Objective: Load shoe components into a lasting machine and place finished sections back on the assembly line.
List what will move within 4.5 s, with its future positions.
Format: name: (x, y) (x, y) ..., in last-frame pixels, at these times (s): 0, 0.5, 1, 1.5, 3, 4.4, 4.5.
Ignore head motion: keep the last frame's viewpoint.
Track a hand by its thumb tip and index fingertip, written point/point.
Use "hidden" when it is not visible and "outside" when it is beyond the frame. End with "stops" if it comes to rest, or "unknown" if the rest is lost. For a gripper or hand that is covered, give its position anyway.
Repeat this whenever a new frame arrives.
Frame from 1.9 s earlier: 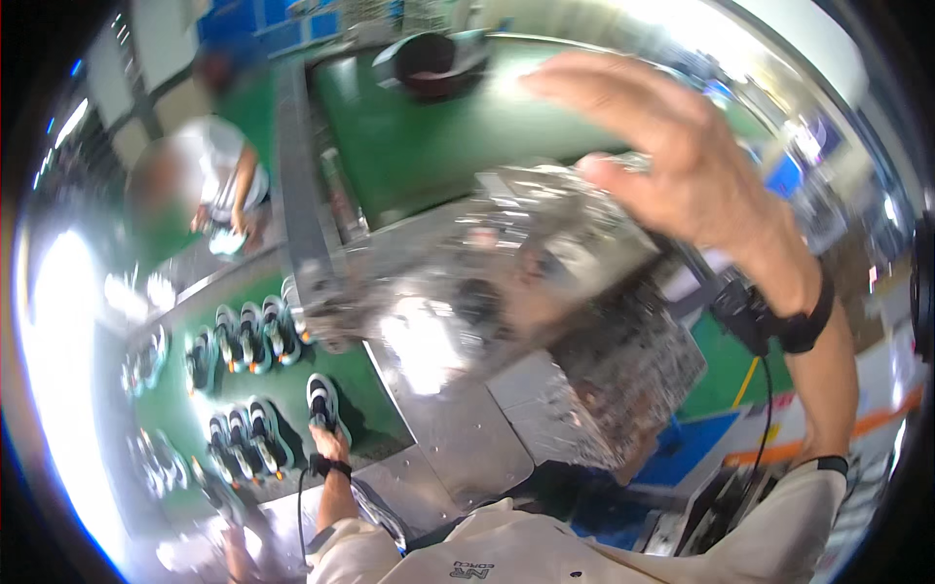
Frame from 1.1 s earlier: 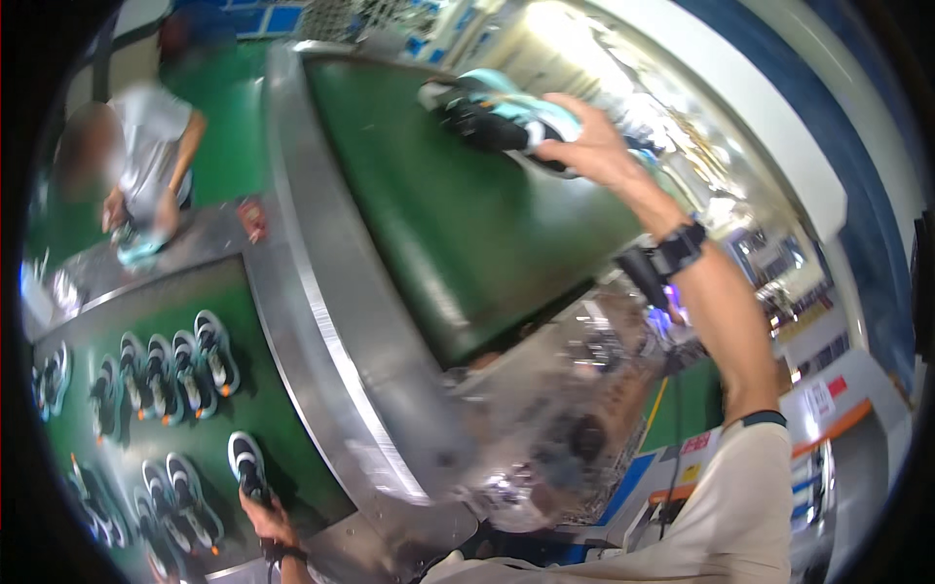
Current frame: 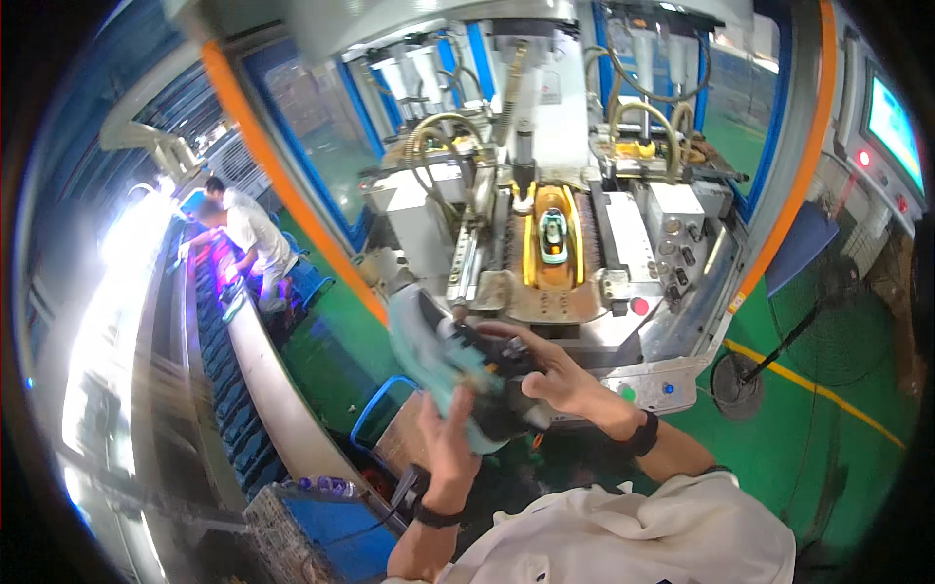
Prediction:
black and teal sneaker: (465, 372) (660, 272) (649, 221) (553, 241) hidden hidden hidden
black and teal sneaker: (552, 235) (559, 222) (554, 236) (440, 331) outside hidden hidden
left hand: (462, 392)/(458, 369) (564, 247)/(532, 241) (553, 253)/(547, 255) (442, 404)/(432, 397) outside outside outside/(275, 578)
right hand: (504, 380)/(486, 326) (671, 286)/(678, 263) (649, 216)/(660, 206) (547, 236)/(562, 221) unknown

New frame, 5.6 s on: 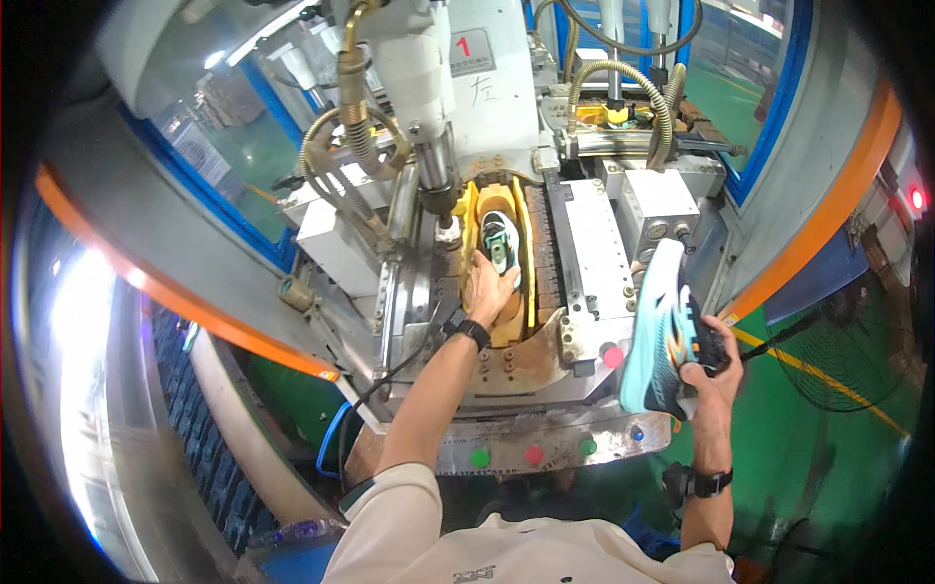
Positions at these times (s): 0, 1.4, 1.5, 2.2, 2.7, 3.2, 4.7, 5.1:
black and teal sneaker: (672, 330) (490, 258) (490, 258) hidden hidden hidden hidden hidden
black and teal sneaker: (500, 245) (419, 528) (444, 540) outside outside outside outside outside
left hand: (511, 273)/(471, 254) (428, 553)/(420, 542) (449, 561)/(445, 552) outside outside outside outside outside
right hand: (683, 369)/(701, 320) (454, 433)/(445, 426) (469, 445)/(461, 440) (282, 495)/(272, 487) unknown

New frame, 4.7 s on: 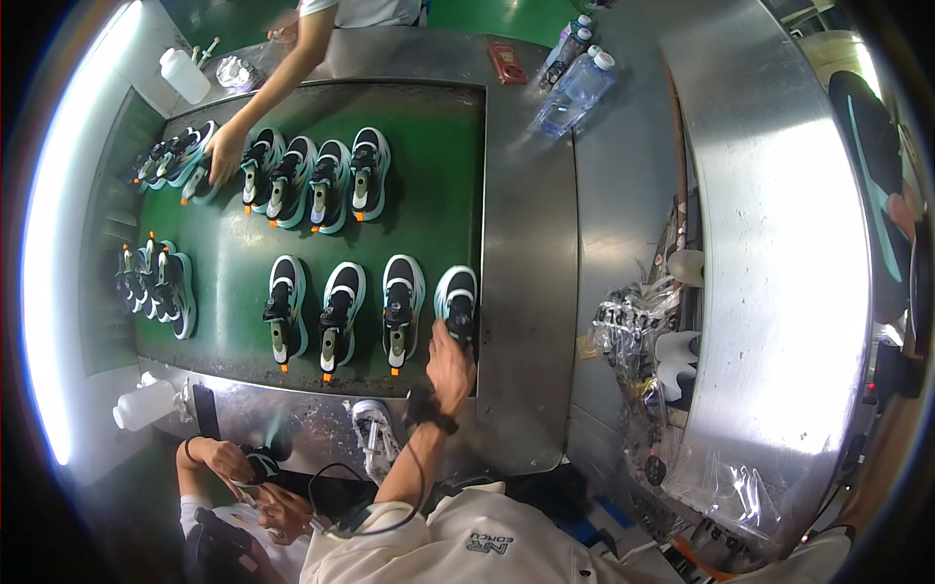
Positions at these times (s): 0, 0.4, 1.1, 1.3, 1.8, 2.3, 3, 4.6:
black and teal sneaker: (402, 310) (402, 281) (487, 317) (487, 317) hidden hidden hidden hidden
black and teal sneaker: (456, 310) (448, 328) (448, 328) (448, 328) hidden hidden hidden hidden
black and teal sneaker: (874, 197) (868, 193) hidden hidden outside outside outside outside
left hand: (466, 343)/(442, 316) (407, 292)/(384, 264) (549, 497)/(564, 462) outside/(695, 538) outside outside outside outside
right hand: (893, 203)/(880, 174) (853, 86)/(842, 151) unknown

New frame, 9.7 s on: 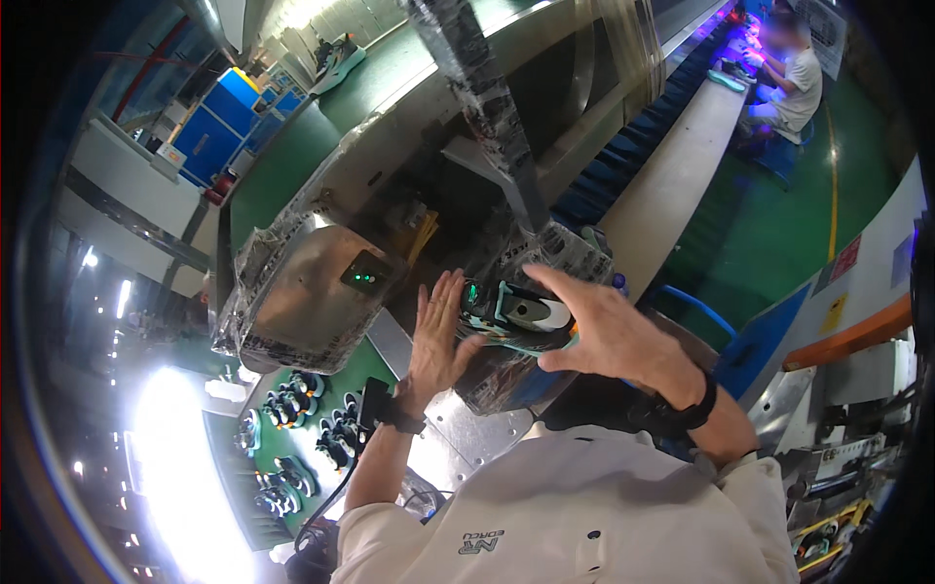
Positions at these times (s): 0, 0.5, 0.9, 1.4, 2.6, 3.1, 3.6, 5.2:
black and teal sneaker: (514, 317) (499, 299) (524, 286) (744, 568) (813, 538) (821, 543) (821, 543) hidden
black and teal sneaker: hidden hidden (810, 556) (810, 556) (777, 539) (731, 505) (703, 525) (400, 413)
left hand: (488, 334)/(457, 275) (506, 342)/(473, 280) (488, 332)/(470, 278) (728, 571)/(748, 545) (755, 545)/(766, 514) (698, 507)/(695, 486) (668, 527)/(668, 503) (403, 417)/(399, 415)
right hand: (542, 351)/(533, 267) (515, 308)/(511, 258) (532, 317)/(574, 276) outside/(762, 581) (829, 533)/(828, 544) (752, 535)/(758, 534) (725, 523)/(736, 519) unknown

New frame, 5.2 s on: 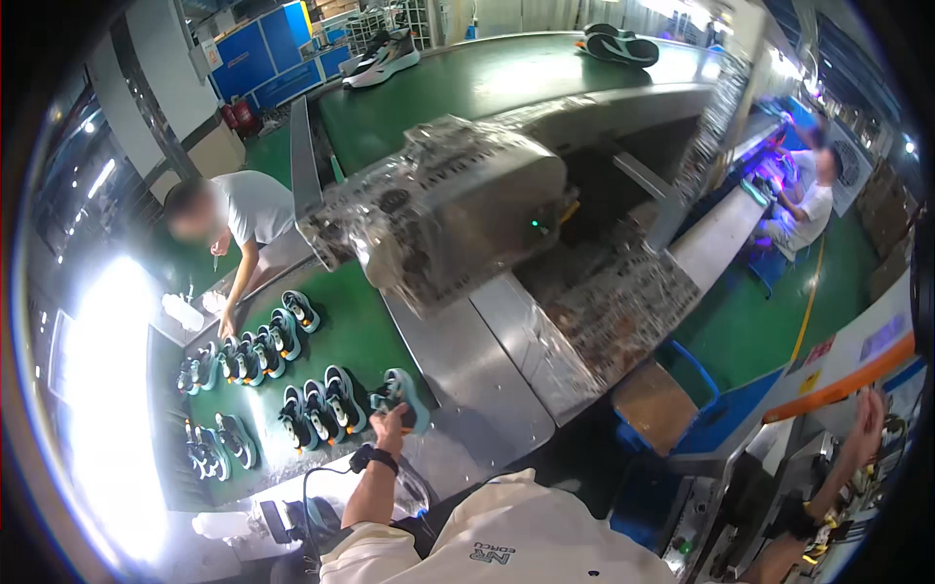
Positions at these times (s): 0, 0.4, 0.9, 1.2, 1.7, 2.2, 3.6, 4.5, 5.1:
black and teal sneaker: hidden hidden hidden hidden hidden hidden (817, 559) (785, 556) (802, 530)
black and teal sneaker: (400, 400) (368, 392) (384, 381) (399, 371) (444, 341) hidden hidden hidden hidden
black and teal sneaker: (381, 60) (381, 60) (381, 60) (375, 63) (455, 58) (642, 291) (701, 377) hidden (768, 564)
left hand: (404, 405)/(396, 403) (379, 405)/(367, 412) (271, 134)/(265, 134) (355, 87)/(323, 70) (412, 90)/(397, 47) (591, 315)/(601, 258) (689, 389)/(688, 363) (771, 564)/(786, 541) (760, 511)/(757, 500)
right hand: (867, 407)/(869, 396) (711, 257)/(707, 245) (676, 281)/(682, 276) (667, 281)/(671, 274) (662, 275)/(667, 265) (656, 317)/(661, 279) (708, 421)/(743, 396) unknown

